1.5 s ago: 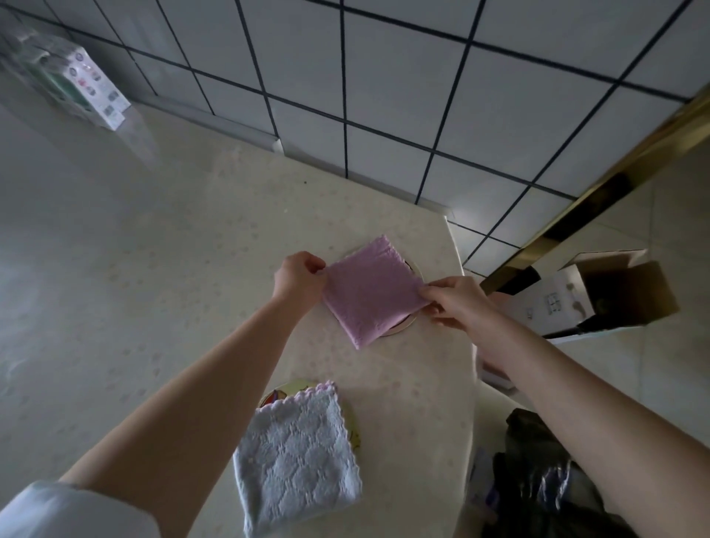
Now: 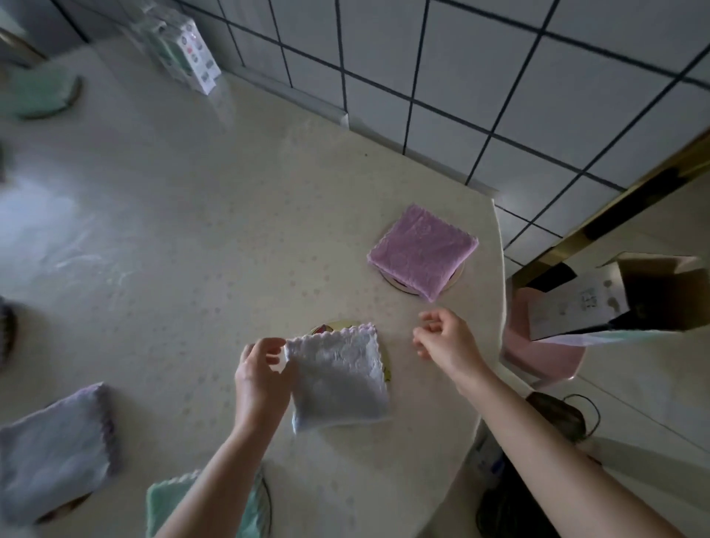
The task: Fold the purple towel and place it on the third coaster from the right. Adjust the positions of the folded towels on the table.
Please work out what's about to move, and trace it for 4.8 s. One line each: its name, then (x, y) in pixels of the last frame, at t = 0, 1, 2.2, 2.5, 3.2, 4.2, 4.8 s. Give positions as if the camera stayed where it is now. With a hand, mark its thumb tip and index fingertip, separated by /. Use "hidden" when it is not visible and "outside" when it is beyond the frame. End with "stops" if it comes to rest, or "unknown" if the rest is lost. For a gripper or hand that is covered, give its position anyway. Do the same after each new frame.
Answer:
mint green towel: (177, 505) (177, 505) (210, 531) (209, 531) (227, 524) (254, 525) (254, 525)
left hand: (290, 360)/(285, 343) (325, 418)/(315, 423) outside outside (165, 524)/(165, 504) (3, 504)/(11, 486) (10, 492)/(10, 494)
right hand: (418, 332)/(419, 321) (373, 341)/(364, 329) (242, 510)/(245, 470) (233, 512)/(249, 469) outside/(279, 525) (93, 494)/(121, 465) (81, 463)/(65, 491)

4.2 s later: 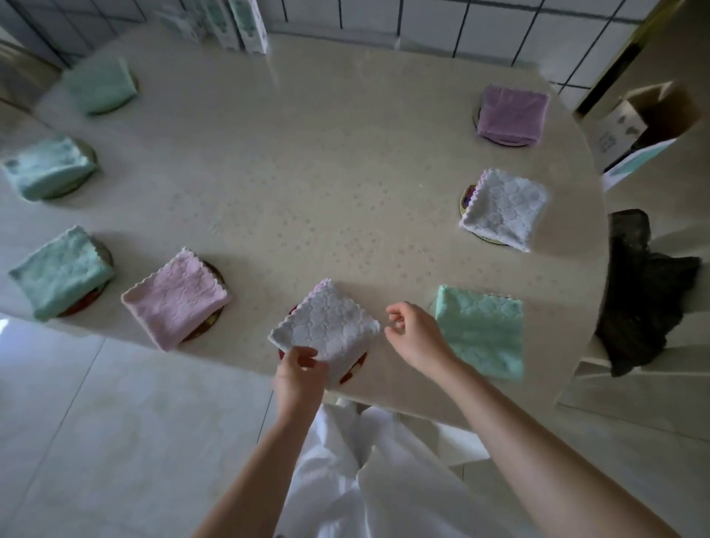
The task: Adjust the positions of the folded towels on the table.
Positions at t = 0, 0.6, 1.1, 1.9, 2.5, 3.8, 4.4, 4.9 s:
grey towel: (326, 327) (322, 331) (321, 332) (326, 343) (338, 346) stops
left hand: (319, 364)/(316, 352) (313, 361)/(312, 364) (298, 349)/(298, 346) (279, 341)/(272, 334) (155, 322)/(153, 316) (140, 293)/(136, 282) (50, 289)/(51, 279) (21, 303)/(29, 303)
right hand: (388, 327)/(390, 310) (363, 315)/(375, 325) (359, 333)/(351, 337) (360, 364)/(375, 351) (223, 292)/(231, 282) (197, 317)/(210, 314) (156, 257)/(163, 250) (81, 255)/(100, 249)

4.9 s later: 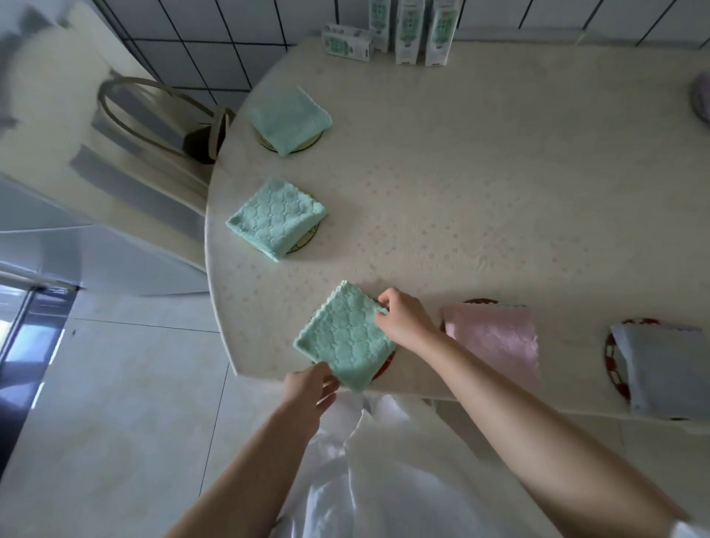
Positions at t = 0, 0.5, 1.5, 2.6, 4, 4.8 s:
left hand: (329, 374)/(335, 372) (326, 353)/(326, 354) (280, 311)/(278, 309) (260, 236)/(258, 240) (238, 174)/(241, 171) (277, 141)/(276, 146)
right hand: (380, 312)/(381, 301) (377, 317)/(387, 321) (389, 300)/(390, 294) (304, 197)/(309, 209) (334, 189)/(333, 185) (312, 107)/(312, 110)

